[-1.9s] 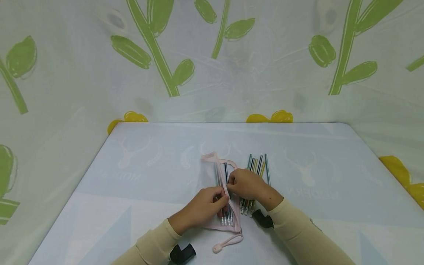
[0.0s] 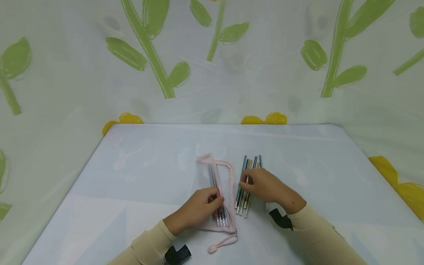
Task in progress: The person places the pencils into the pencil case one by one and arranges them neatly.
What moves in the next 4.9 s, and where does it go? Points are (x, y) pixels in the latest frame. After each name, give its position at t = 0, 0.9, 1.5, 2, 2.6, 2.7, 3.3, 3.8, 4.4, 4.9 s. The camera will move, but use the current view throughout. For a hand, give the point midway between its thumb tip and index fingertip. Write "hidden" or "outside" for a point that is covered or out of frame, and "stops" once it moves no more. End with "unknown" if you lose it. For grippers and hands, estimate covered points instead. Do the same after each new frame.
teal pencil: (263, 181) (263, 181) (263, 181) (263, 182) (265, 181) (265, 180) (262, 174) (256, 170) (241, 168) (232, 172)
right hand: (240, 187) (258, 177) (262, 180) (262, 181) (264, 180) (264, 179) (262, 173) (256, 169) (241, 168) (231, 171)

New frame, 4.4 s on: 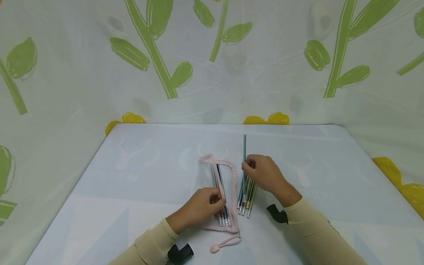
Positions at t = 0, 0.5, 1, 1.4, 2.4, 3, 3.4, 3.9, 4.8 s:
teal pencil: (244, 169) (235, 172) (231, 176) (230, 180) (228, 189) (227, 192) (226, 193) (223, 193) (222, 193)
right hand: (244, 169) (233, 172) (230, 176) (230, 180) (228, 189) (227, 193) (226, 194) (225, 194) (223, 193)

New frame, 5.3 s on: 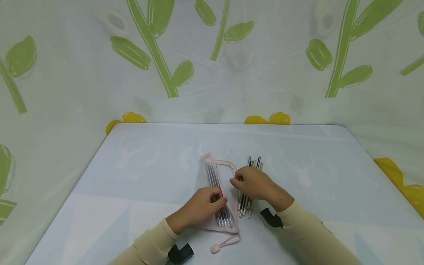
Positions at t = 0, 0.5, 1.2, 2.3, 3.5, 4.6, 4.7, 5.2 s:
yellow pencil: (256, 189) (256, 189) (256, 189) (256, 190) (258, 190) (266, 186) (265, 185) (259, 180)
right hand: (234, 186) (244, 183) (254, 178) (259, 182) (261, 184) (265, 177) (264, 176) (257, 175)

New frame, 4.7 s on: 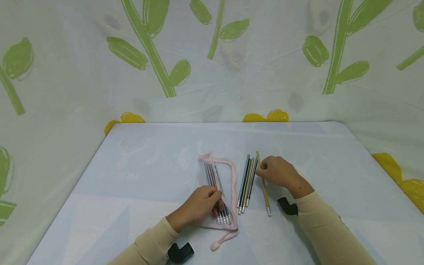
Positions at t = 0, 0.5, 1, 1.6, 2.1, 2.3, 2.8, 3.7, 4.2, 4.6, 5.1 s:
yellow pencil: (263, 183) (257, 178) (250, 179) (237, 177) (229, 176) (228, 177) (225, 186) (224, 190) stops
right hand: (262, 174) (255, 173) (246, 171) (232, 168) (225, 167) (224, 168) (220, 178) (220, 183) (223, 180) (233, 173) (244, 168)

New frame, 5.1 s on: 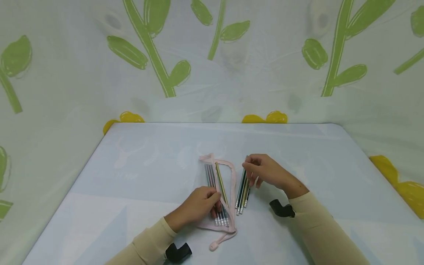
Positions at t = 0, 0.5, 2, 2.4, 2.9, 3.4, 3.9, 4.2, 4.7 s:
black pencil: (251, 182) (251, 182) (251, 182) (253, 182) (253, 182) (257, 181) (256, 178) (253, 175) (245, 172)
right hand: (243, 169) (249, 170) (253, 175) (254, 175) (253, 177) (255, 176) (252, 173) (249, 168) (243, 165)

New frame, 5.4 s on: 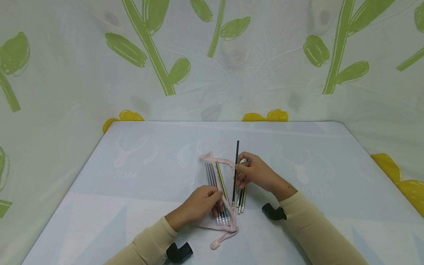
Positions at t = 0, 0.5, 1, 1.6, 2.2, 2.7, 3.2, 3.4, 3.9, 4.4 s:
black pencil: (236, 173) (232, 179) (230, 183) (229, 187) (227, 190) stops
right hand: (235, 167) (231, 173) (228, 178) (227, 182) (225, 184) (225, 187) (224, 188) (224, 188) (231, 184) (239, 178)

